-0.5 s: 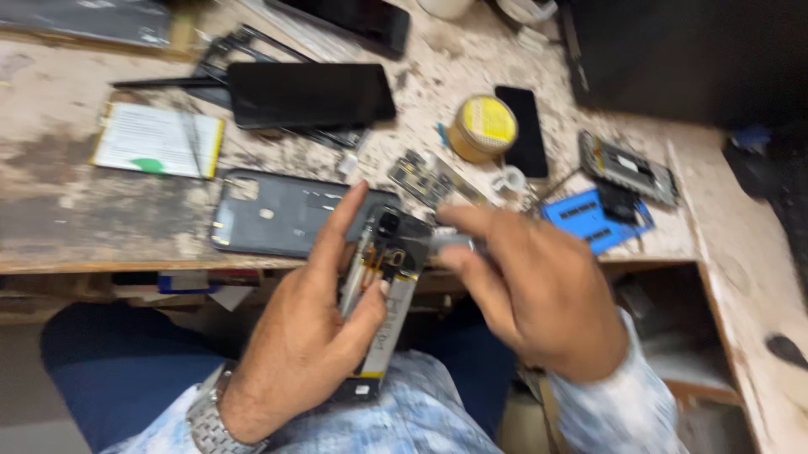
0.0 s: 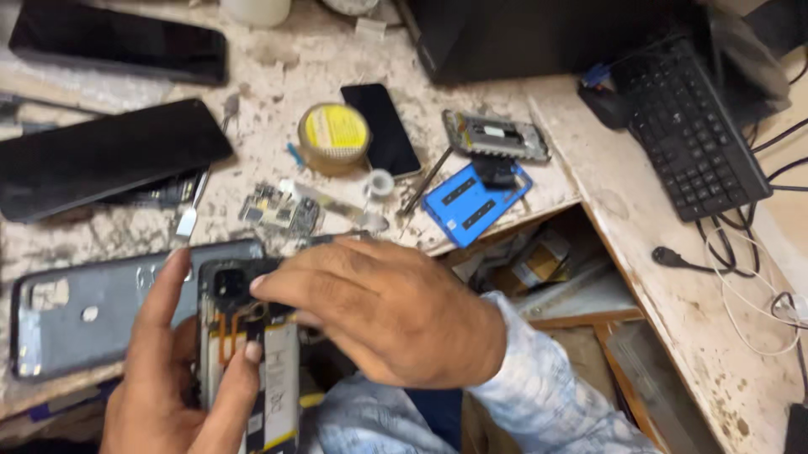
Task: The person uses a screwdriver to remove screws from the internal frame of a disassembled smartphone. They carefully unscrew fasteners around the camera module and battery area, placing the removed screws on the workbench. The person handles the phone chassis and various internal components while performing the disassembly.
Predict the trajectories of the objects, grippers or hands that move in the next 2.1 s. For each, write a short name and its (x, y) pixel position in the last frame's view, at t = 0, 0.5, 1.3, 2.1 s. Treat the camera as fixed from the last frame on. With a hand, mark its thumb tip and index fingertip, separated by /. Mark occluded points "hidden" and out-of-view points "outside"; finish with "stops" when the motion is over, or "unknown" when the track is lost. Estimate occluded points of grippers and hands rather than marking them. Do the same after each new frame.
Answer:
opened smartphone chassis with exposed battery: (252, 372) (261, 344) (259, 330) (255, 314)
silver precision screwdriver: (322, 261) (351, 243) (495, 221) (487, 233)
left hand: (250, 352)/(170, 262) (241, 337)/(172, 238) (233, 351)/(182, 235) (227, 338)/(171, 226)
right hand: (282, 319)/(263, 262) (335, 237)/(346, 219) (509, 217)/(522, 196) (498, 225)/(511, 213)

